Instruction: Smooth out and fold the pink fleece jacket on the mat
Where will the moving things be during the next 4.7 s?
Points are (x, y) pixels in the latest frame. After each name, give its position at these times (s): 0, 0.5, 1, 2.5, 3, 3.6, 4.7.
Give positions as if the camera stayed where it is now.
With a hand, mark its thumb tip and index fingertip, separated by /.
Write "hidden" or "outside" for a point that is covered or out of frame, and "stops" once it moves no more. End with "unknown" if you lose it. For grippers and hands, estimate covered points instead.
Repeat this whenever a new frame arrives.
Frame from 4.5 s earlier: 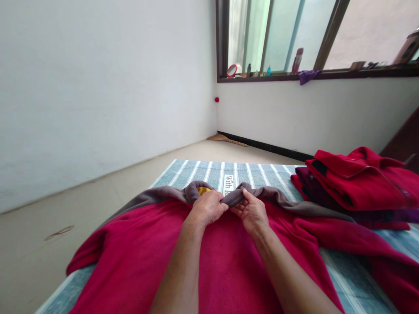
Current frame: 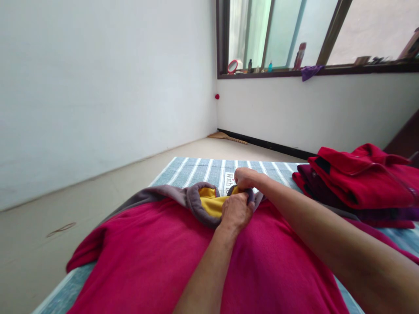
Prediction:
pink fleece jacket with grey collar: (217, 264) (217, 263) (219, 264) (218, 251) (217, 255) (212, 259) (209, 265)
left hand: (251, 204)/(249, 204) (251, 203)/(248, 202) (248, 206)/(244, 190) (201, 183)/(196, 174) (193, 192)/(196, 184) (190, 189)/(192, 178) (190, 192)/(189, 179)
right hand: (241, 191)/(239, 188) (241, 190)/(237, 186) (246, 196)/(232, 194) (230, 168)/(231, 168) (227, 177)/(226, 175) (196, 172)/(195, 170) unknown

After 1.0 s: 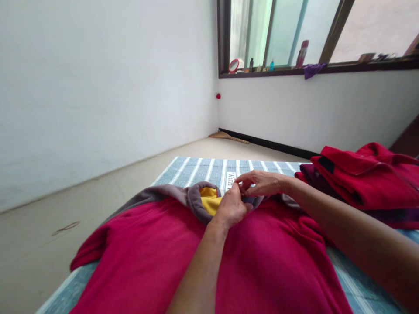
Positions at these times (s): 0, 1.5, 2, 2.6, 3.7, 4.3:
pink fleece jacket with grey collar: (221, 263) (220, 251) (219, 255) (214, 259) (211, 264) (213, 264)
left hand: (250, 206)/(246, 190) (203, 182)/(198, 173) (195, 191)/(198, 183) (192, 189)/(194, 178) stops
right hand: (249, 195)/(235, 194) (232, 167)/(233, 168) (229, 177)/(228, 174) (198, 171)/(197, 170) unknown

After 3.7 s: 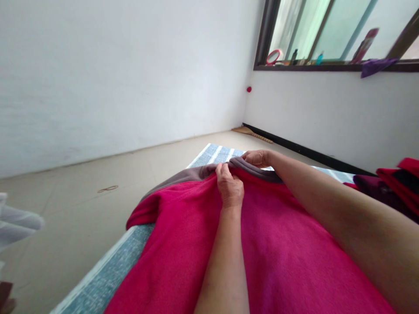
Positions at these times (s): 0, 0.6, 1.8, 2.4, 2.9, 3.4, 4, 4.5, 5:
pink fleece jacket with grey collar: (247, 251) (249, 251) (248, 249) (247, 248) (249, 242) (250, 236) (249, 237) (249, 228) (253, 225)
left hand: (231, 176)/(231, 163) (231, 174)/(232, 163) (231, 182)/(231, 166) (233, 182)/(229, 176) (237, 180)/(232, 175) (235, 180)/(229, 174) (222, 172)/(220, 169) unknown

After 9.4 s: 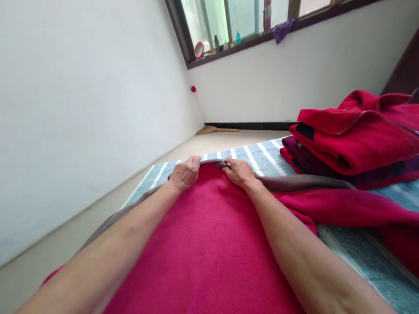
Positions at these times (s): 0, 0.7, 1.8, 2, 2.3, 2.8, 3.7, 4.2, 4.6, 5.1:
left hand: (196, 165)/(200, 164) (195, 173)/(198, 175) (212, 168)/(214, 169) (202, 172)/(206, 172) (194, 173)/(195, 173) (188, 176)/(189, 178) (208, 176)/(195, 182) unknown
right hand: (223, 167)/(224, 165) (229, 171)/(217, 165) (231, 171)/(221, 165) (231, 171)/(221, 165) (232, 172)/(221, 166) (232, 172)/(221, 167) (232, 173)/(222, 169) (232, 172)/(223, 169) (216, 176)/(213, 174) (219, 175)/(215, 175)

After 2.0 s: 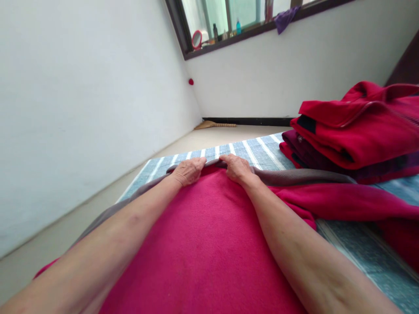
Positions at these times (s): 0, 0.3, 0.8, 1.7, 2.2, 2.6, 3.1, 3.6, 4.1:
left hand: (199, 168)/(202, 167) (190, 168)/(191, 168) (184, 172)/(185, 173) (204, 171)/(191, 178) unknown
right hand: (228, 166)/(218, 160) (229, 167)/(218, 161) (229, 168)/(218, 162) (229, 168)/(219, 164) (229, 167)/(220, 164) (213, 171)/(210, 169) (215, 170)/(212, 170) (214, 167)/(216, 166) (214, 171)/(211, 168)

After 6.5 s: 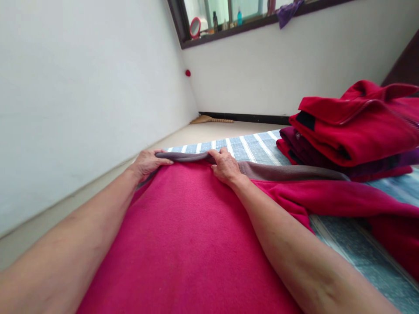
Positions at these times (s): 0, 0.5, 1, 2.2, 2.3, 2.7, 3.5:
pink fleece jacket with grey collar: (203, 232) (202, 235) (201, 240) (201, 256) stops
left hand: (176, 163)/(173, 158) (173, 167)/(168, 154) (192, 186)/(180, 176) (195, 195)/(183, 183) unknown
right hand: (213, 165)/(208, 155) (213, 167)/(210, 156) (213, 167)/(211, 157) (192, 187)/(193, 186) (192, 187)/(195, 188) (192, 187)/(194, 186) (218, 260)/(219, 224)

